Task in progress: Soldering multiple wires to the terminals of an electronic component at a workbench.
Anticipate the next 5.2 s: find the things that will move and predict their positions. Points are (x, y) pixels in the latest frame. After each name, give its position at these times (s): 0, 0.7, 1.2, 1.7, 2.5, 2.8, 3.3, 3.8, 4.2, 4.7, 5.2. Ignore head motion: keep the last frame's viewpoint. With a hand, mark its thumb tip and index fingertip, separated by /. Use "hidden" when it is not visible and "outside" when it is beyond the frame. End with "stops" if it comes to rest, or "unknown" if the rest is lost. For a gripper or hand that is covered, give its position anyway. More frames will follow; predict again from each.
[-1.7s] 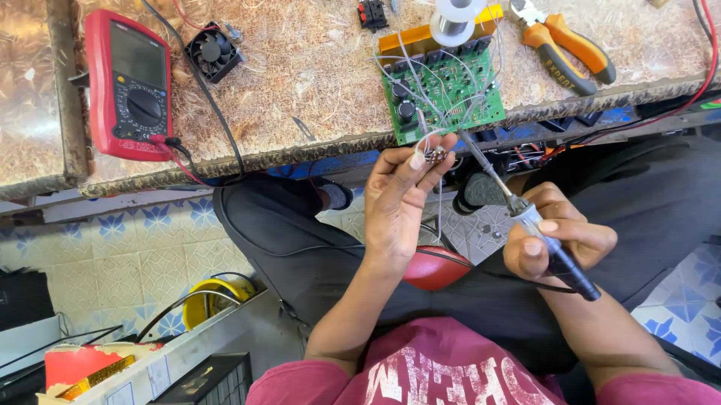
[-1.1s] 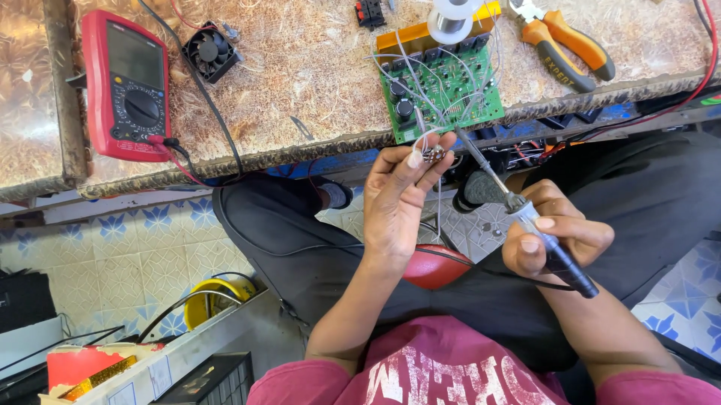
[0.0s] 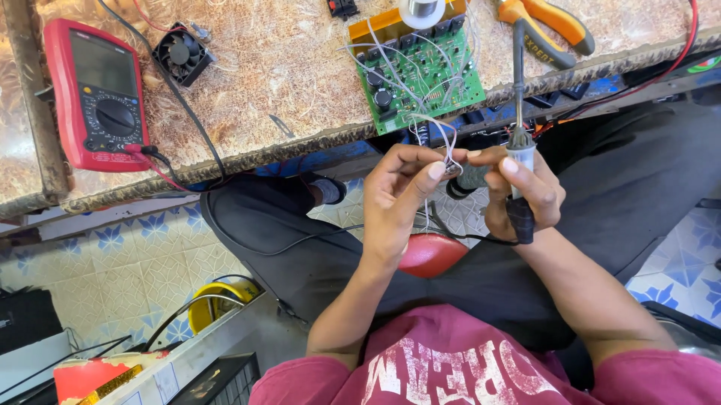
soldering iron with grey and black handle: (520, 146) (527, 150) (535, 156) (535, 169) (555, 140) (555, 127) (555, 138) (540, 146) (531, 151) (529, 150) (542, 164)
small metal potentiometer with wires: (452, 169) (459, 193) (464, 182) (471, 187) (487, 172) (495, 168) (489, 162) (478, 167) (472, 172) (472, 172) (475, 181)
left hand: (440, 168)/(440, 158) (456, 209)/(451, 172) (458, 195)/(444, 169) (469, 199)/(457, 183) (462, 174)/(464, 159) (473, 179)/(476, 161) (466, 181)/(466, 167) (453, 182)/(456, 171) stops
right hand: (487, 175)/(502, 162) (481, 191)/(512, 173) (465, 194)/(518, 179) (460, 203)/(493, 179) (504, 185)/(557, 168) (510, 179)/(557, 157) (498, 175)/(544, 168) (474, 178)/(527, 172) (472, 183)/(516, 179) (469, 182)/(509, 175) (470, 194)/(514, 191)

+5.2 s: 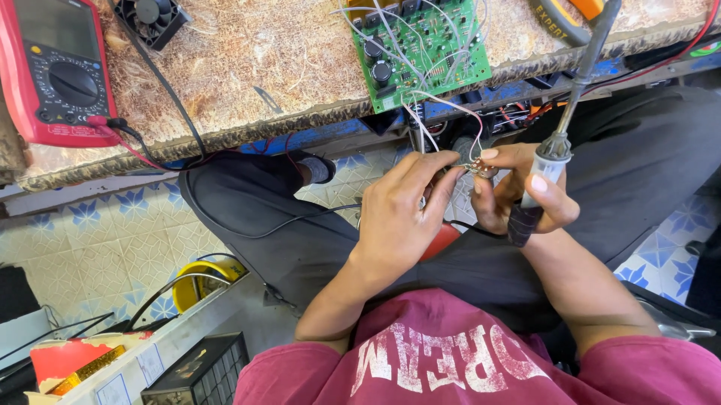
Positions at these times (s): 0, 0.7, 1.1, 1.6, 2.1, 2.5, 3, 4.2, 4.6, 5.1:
soldering iron with grey and black handle: (554, 151) (571, 159) (562, 188) (551, 183) (547, 156) (551, 139) (533, 133) (505, 135) (496, 133) (497, 126)
small metal potentiometer with wires: (481, 168) (486, 172) (486, 181) (468, 173) (472, 167) (470, 163) (465, 156) (454, 175) stops
left hand: (457, 170)/(458, 157) (449, 167)/(464, 146) (456, 174)/(466, 177) (458, 176)/(470, 163) (463, 170)/(473, 155) (463, 168)/(472, 148) (436, 149)/(427, 128) (442, 163)/(458, 151) (432, 172)/(453, 163) (448, 179)/(458, 154)
right hand: (474, 180)/(523, 179) (467, 182)/(519, 189) (478, 196)/(534, 210) (468, 193)/(527, 214) (464, 179)/(524, 177) (465, 179)/(527, 168) (463, 167)/(510, 162) (460, 184)/(490, 164) (457, 181)/(481, 160) (459, 177)/(483, 153)

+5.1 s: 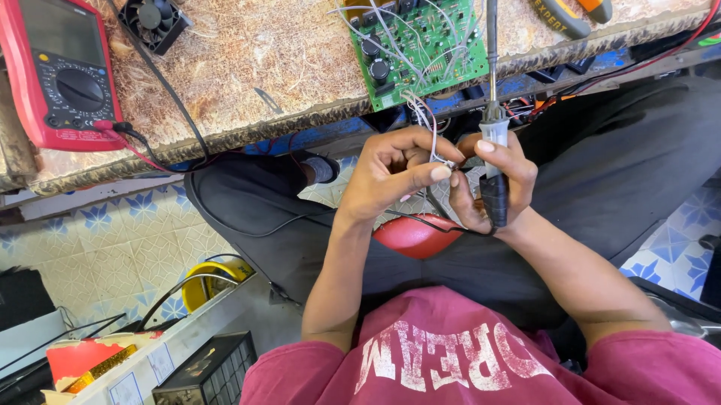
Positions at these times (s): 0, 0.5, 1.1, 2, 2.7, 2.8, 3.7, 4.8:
soldering iron with grey and black handle: (495, 119) (503, 112) (503, 108) (494, 100) (505, 102) (511, 100) (486, 104) (521, 105)
small metal potentiometer with wires: (449, 166) (452, 157) (454, 159) (451, 154) (451, 145) (445, 150) (444, 155) (465, 140)
left hand: (446, 173)/(456, 148) (448, 153)/(460, 140) (440, 158)/(464, 143) (454, 147)/(458, 134) (448, 140)/(449, 124) (440, 141)/(445, 126) (434, 144)/(440, 134) (445, 143)/(447, 132)
right hand: (457, 171)/(481, 147) (463, 162)/(492, 137) (468, 158)/(497, 129) (461, 152)/(489, 118) (460, 151)/(495, 119) (460, 154)/(500, 118) (459, 152)/(477, 120) (477, 144)/(502, 130)

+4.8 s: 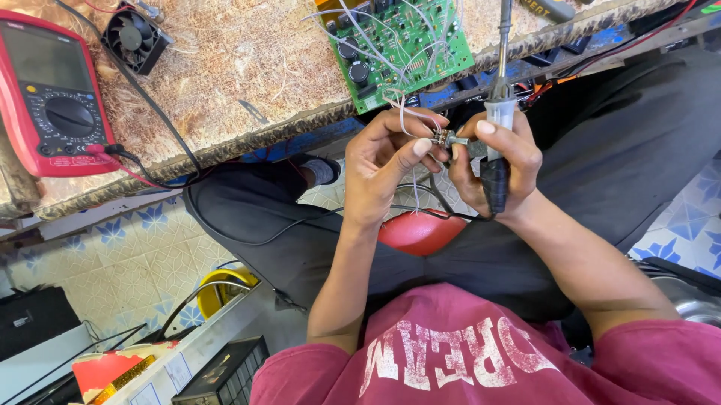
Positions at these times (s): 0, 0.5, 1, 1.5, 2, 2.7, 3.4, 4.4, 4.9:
soldering iron with grey and black handle: (500, 99) (499, 95) (489, 111) (490, 107) (516, 103) (514, 88) (518, 80) (486, 86) (513, 65)
small metal potentiometer with wires: (446, 138) (443, 133) (448, 135) (450, 133) (455, 134) (455, 134) (462, 133) (457, 133) (463, 131)
left hand: (426, 143)/(429, 132) (424, 135)/(425, 127) (438, 143)/(440, 132) (441, 143)/(441, 133) (447, 143)/(446, 134) (440, 141)/(440, 137) (445, 152)/(437, 149) (452, 149)/(440, 148) (455, 154)/(454, 149)
right hand: (460, 141)/(482, 126) (455, 139)/(477, 119) (447, 138)/(466, 141) (453, 144)/(467, 136) (473, 150)/(490, 139) (472, 137)/(497, 114) (483, 135)/(515, 109) (468, 124)/(475, 113) (467, 119)/(494, 92)

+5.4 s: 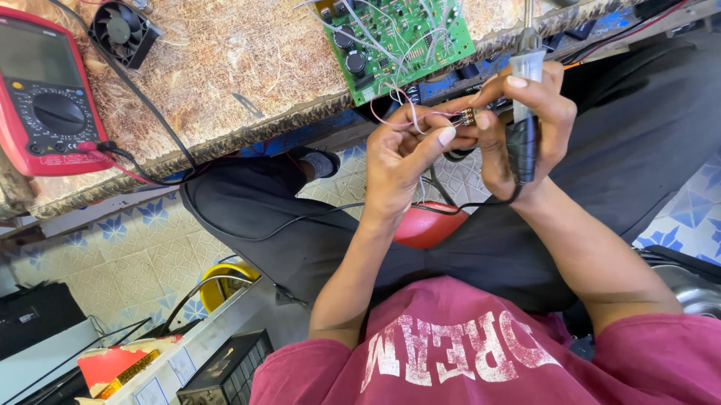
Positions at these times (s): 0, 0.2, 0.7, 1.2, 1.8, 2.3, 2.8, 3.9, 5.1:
soldering iron with grey and black handle: (527, 58) (538, 52) (526, 54) (530, 55) (524, 56) (539, 77) (535, 59) (517, 49) (521, 55)
small metal potentiometer with wires: (467, 117) (466, 114) (467, 111) (468, 110) (466, 115) (463, 120) (455, 110) (458, 100) (461, 95)
right hand: (486, 116)/(510, 91) (479, 116)/(520, 78) (477, 112)/(513, 83) (486, 112)/(517, 88) (481, 122)/(512, 87) (488, 127)/(521, 115) (468, 126)/(515, 84) (469, 103)/(499, 72) (476, 105)/(499, 82)

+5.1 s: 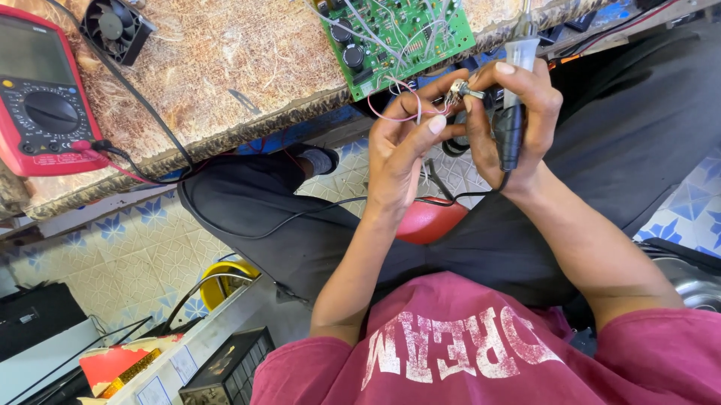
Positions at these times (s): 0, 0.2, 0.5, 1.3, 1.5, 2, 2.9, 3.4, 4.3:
soldering iron with grey and black handle: (522, 47) (515, 50) (508, 50) (508, 43) (514, 40) (542, 40) (485, 86) (498, 76) (528, 82)
small metal potentiometer with wires: (461, 89) (458, 90) (454, 92) (458, 90) (461, 88) (460, 87) (456, 91) (460, 94) (458, 103)
left hand: (440, 121)/(436, 122) (438, 121)/(428, 123) (436, 121)/(426, 119) (436, 121)/(427, 117) (440, 122)/(428, 122) (443, 124)/(433, 125) (450, 121)/(438, 125) (455, 126)/(445, 112) (440, 118)/(428, 120)
right hand: (475, 98)/(500, 75) (473, 101)/(494, 77) (469, 102)/(490, 78) (469, 94)/(490, 70) (473, 93)/(495, 65) (484, 103)/(518, 64) (474, 108)/(470, 111) (465, 108)/(480, 104) (485, 125)/(503, 113)

